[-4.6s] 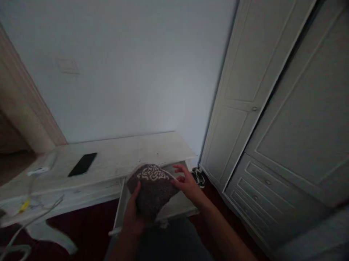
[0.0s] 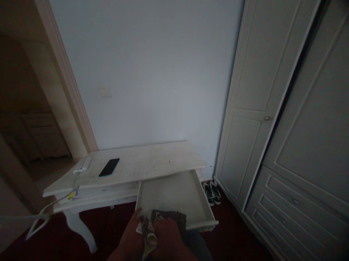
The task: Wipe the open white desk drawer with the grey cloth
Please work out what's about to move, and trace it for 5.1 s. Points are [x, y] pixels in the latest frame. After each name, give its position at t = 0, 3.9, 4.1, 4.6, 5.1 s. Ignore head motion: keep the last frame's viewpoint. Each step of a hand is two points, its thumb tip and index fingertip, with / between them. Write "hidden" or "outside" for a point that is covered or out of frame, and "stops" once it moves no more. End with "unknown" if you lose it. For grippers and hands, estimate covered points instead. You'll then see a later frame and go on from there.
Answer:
grey patterned cloth: [162, 226] [178, 195] [178, 188] [152, 193] [183, 193]
white desk drawer: [173, 199] [173, 199] [166, 203] [168, 199] [164, 208]
right hand: [146, 245]/[150, 236] [174, 208]/[176, 198] [177, 193]/[178, 183] [145, 201]/[146, 198] [182, 192]/[180, 184]

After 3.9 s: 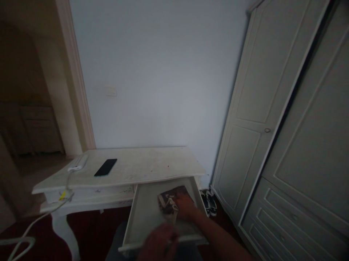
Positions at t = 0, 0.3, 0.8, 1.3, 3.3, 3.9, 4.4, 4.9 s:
grey patterned cloth: [174, 202] [175, 194] [147, 197] [180, 200] [179, 209] [173, 193] [175, 202] [178, 215]
white desk drawer: [164, 216] [165, 210] [168, 205] [162, 214] [163, 213] [168, 202] stops
left hand: [163, 232]/[158, 220] [154, 233]/[150, 232] [145, 217]/[147, 210] [137, 210]/[134, 197] [151, 229]/[151, 219] [159, 228]/[156, 226] [162, 223]/[160, 215] [150, 219]/[152, 208]
right hand: [170, 215]/[172, 205] [174, 200]/[175, 189] [140, 206]/[141, 202] [179, 199]/[178, 191] [174, 208]/[174, 203] [166, 189]/[165, 189] unknown

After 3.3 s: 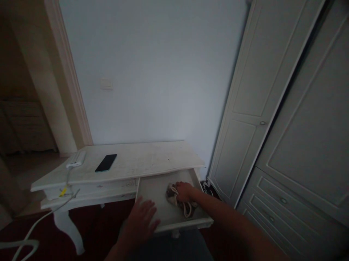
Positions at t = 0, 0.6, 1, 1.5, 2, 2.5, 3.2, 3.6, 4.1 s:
grey patterned cloth: [181, 199] [175, 184] [177, 192] [181, 204] [164, 216] [181, 213] [165, 214] [181, 210] [170, 206]
white desk drawer: [169, 202] [172, 193] [172, 193] [171, 193] [172, 191] [172, 194] [172, 191] [173, 193] [173, 189]
left hand: [156, 218]/[155, 209] [163, 217]/[160, 215] [166, 212]/[163, 205] [154, 209]/[155, 199] [148, 201]/[154, 197] stops
right hand: [176, 198]/[175, 193] [167, 181]/[166, 181] unknown

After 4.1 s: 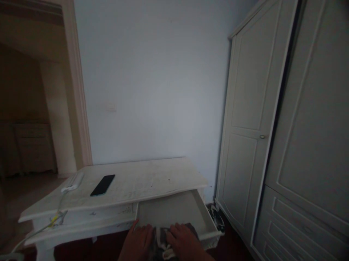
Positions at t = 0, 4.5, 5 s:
grey patterned cloth: [171, 241] hidden [160, 249]

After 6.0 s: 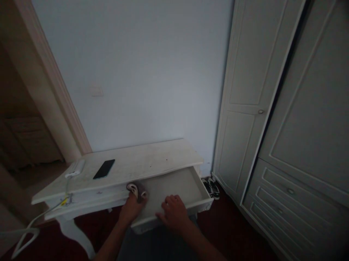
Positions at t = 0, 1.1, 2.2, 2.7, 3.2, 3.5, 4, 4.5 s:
grey patterned cloth: [137, 192] [141, 195] [141, 201] [142, 197] [142, 205] [140, 200] [144, 210] [131, 220]
left hand: [144, 195]/[135, 191] [149, 205]/[146, 199] [140, 188]/[138, 193] [138, 188]/[137, 191] [138, 201]/[135, 206] [136, 188]/[136, 190] [140, 200]/[136, 194] [125, 216]/[126, 209]
right hand: [156, 214]/[161, 207] [160, 220]/[168, 213] stops

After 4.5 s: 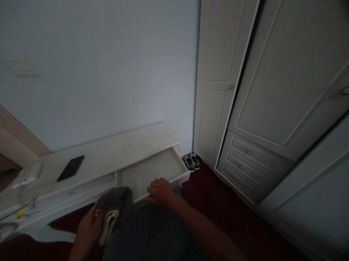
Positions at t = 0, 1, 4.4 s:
grey patterned cloth: [114, 208] [173, 188] [129, 215]
left hand: [105, 207]/[107, 200] [181, 178]/[183, 173] [132, 207]/[138, 200]
right hand: [142, 201]/[151, 193] [191, 166]/[184, 165] [186, 168]/[181, 167]

